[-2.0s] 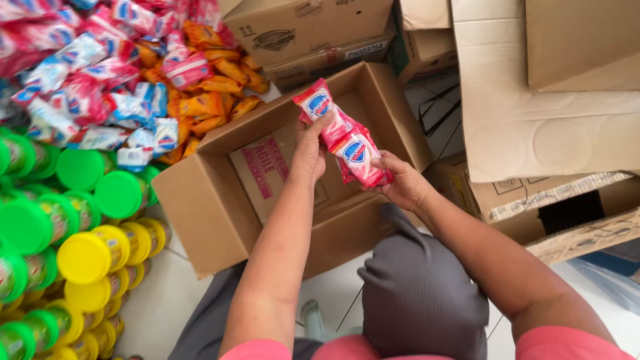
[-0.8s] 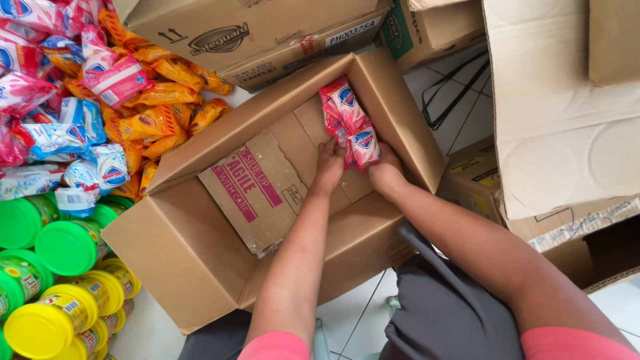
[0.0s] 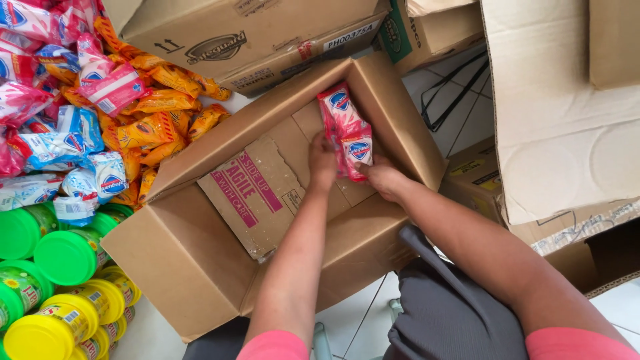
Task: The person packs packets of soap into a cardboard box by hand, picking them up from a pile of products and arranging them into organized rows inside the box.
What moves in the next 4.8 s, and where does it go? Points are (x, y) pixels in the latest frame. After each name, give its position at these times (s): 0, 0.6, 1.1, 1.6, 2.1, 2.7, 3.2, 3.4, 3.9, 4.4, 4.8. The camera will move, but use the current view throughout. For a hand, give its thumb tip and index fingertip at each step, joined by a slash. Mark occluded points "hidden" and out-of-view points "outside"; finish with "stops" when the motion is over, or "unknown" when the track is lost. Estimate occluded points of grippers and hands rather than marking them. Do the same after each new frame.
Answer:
strip of pink soap packets: (112, 85) (112, 85) (112, 85) (112, 85) (110, 89) (166, 176) (163, 167) (157, 179) (183, 208) (227, 254) (258, 287)
left hand: (327, 138)/(324, 129) (347, 130)/(326, 110) (344, 126)/(329, 112) (234, 142)/(230, 142) (154, 109)/(111, 87) (256, 241)/(233, 225) (204, 204)/(154, 179) (208, 200)/(191, 179) (237, 243)/(206, 239) (165, 203)/(210, 186) (230, 198)/(244, 178)
right hand: (354, 164)/(354, 158) (369, 178)/(370, 169) (367, 163)/(365, 185) (350, 176)/(349, 198) (314, 208)/(313, 205) (214, 150)/(199, 175) (238, 208)/(224, 175) (244, 208)/(227, 184) (262, 242)/(238, 224) (281, 356)/outside outside

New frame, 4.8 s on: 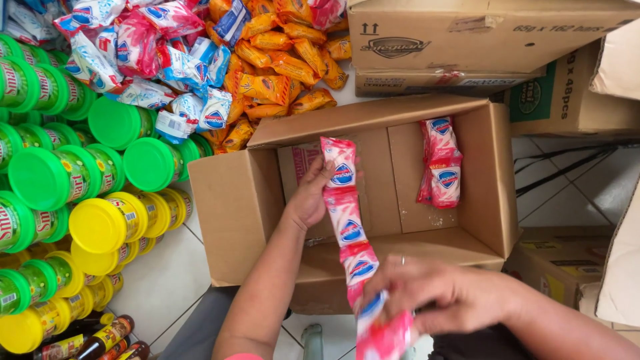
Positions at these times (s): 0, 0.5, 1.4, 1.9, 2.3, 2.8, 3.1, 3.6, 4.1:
strip of pink soap packets: (355, 250) (390, 189) (404, 162) (405, 174) (402, 174) (403, 174) (407, 169) (408, 169) (404, 202)
left hand: (332, 164)/(344, 152) (373, 198)/(386, 154) (404, 143)/(395, 117) (404, 158)/(397, 141) (404, 156)/(391, 137) (407, 157)/(401, 144) (409, 154)/(398, 140) (412, 154)/(397, 139) (402, 208)/(413, 179)
right hand: (413, 348)/(390, 342) (400, 184)/(403, 161) (426, 206)/(418, 179) (416, 206)/(410, 203) (415, 205)/(409, 205) (410, 215)/(403, 207) (414, 211)/(409, 205) (409, 214)/(408, 206) (412, 210)/(414, 161)

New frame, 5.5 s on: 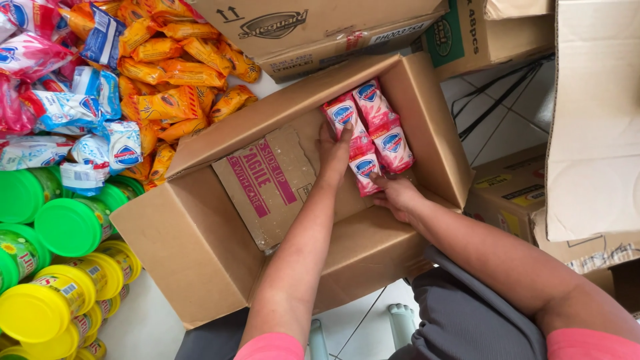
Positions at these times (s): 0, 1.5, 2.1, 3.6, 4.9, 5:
strip of pink soap packets: hidden outside (190, 70) (159, 305) (139, 320) (132, 329)
left hand: (350, 125)/(330, 115) (206, 24)/outside (211, 132)/(197, 123) outside outside/(21, 335) outside/(26, 333)
right hand: (372, 174)/(370, 178) (343, 184)/(338, 182) (284, 165)/(279, 163) (236, 261)/(201, 230) (220, 309)/(166, 204) (208, 316)/(145, 220)

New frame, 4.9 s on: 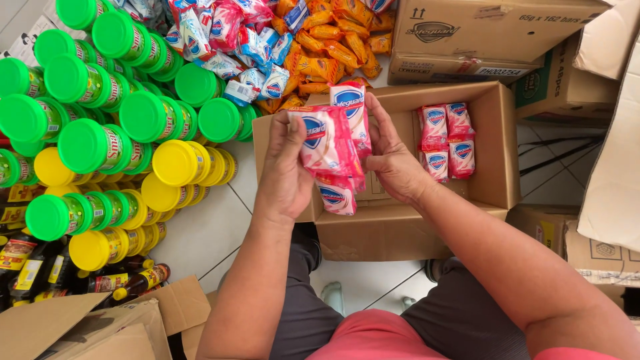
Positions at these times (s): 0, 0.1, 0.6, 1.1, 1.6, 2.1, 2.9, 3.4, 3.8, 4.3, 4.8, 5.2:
strip of pink soap packets: (335, 145) (333, 146) (336, 167) (354, 154) (361, 158) (375, 161) (407, 146) (411, 151) (412, 153) (399, 153) stops
left hand: (293, 120)/(297, 114) (299, 120)/(304, 113) (321, 121)/(317, 121) (332, 128)/(333, 138) (376, 184)/(374, 150) (391, 162)/(379, 142) (421, 138)/(411, 129) (424, 143)/(388, 129) (410, 146)/(396, 139) (419, 156)/(410, 155) (365, 13)/outside (353, 37)/(353, 21)
right hand: (363, 170)/(366, 94) (357, 171)/(358, 94) (360, 181)/(345, 125) (354, 168)/(356, 124) (358, 158)/(370, 122) (377, 202)/(384, 176) (405, 177)/(403, 183) (423, 185)/(421, 194) (431, 181)/(426, 199) (423, 183)/(420, 197) (395, 165)/(393, 172) (390, 155)/(388, 160)

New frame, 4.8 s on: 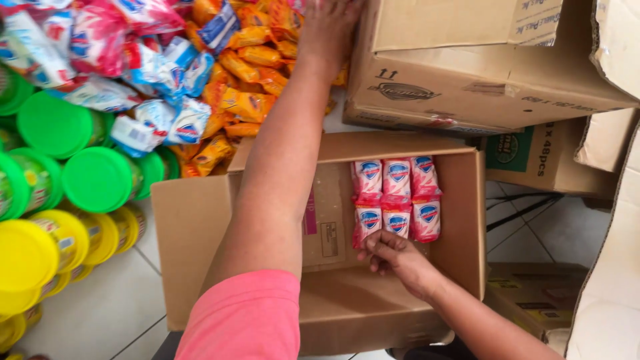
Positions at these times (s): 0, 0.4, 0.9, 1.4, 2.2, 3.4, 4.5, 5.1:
strip of pink soap packets: (333, 25) (322, 27) (321, 101) (292, 226) outside outside (319, 348) outside
left hand: (341, 28)/outside (324, 59)/(324, 36) (308, 132)/(286, 139) (246, 238)/(238, 213) outside outside/(211, 318) outside/(262, 318) outside/(366, 294)
right hand: (371, 241)/(367, 248) (365, 229)/(361, 233) (336, 136)/(309, 132) (309, 252)/(304, 185) (369, 298)/(367, 268) (378, 307)/(347, 313) (327, 340)/(373, 260) outside/(445, 269)

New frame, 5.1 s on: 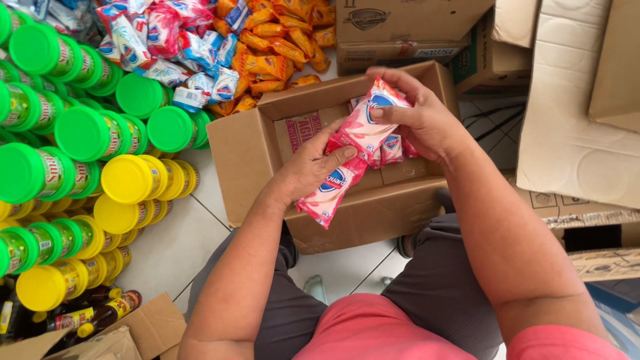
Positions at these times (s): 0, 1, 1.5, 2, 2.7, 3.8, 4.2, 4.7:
strip of pink soap packets: (352, 152) (391, 182) (392, 179) (383, 185) stops
strip of pink soap packets: hidden hidden hidden outside outside (271, 14) (283, 48) (279, 40)
left hand: (355, 149)/(350, 117) (372, 195)/(368, 183) (377, 179)/(370, 167) (366, 147)/(362, 149) (278, 72)/(275, 68) (243, 68)/(253, 66) (265, 63)/(275, 57) (262, 41)/(264, 15)
right hand: (378, 108)/(378, 67) (414, 175)/(422, 163) (416, 175)/(407, 167) (395, 160)/(394, 154) (274, 10)/outside (263, 33)/(256, 27) (281, 90)/(281, 85) (330, 81)/(320, 45)

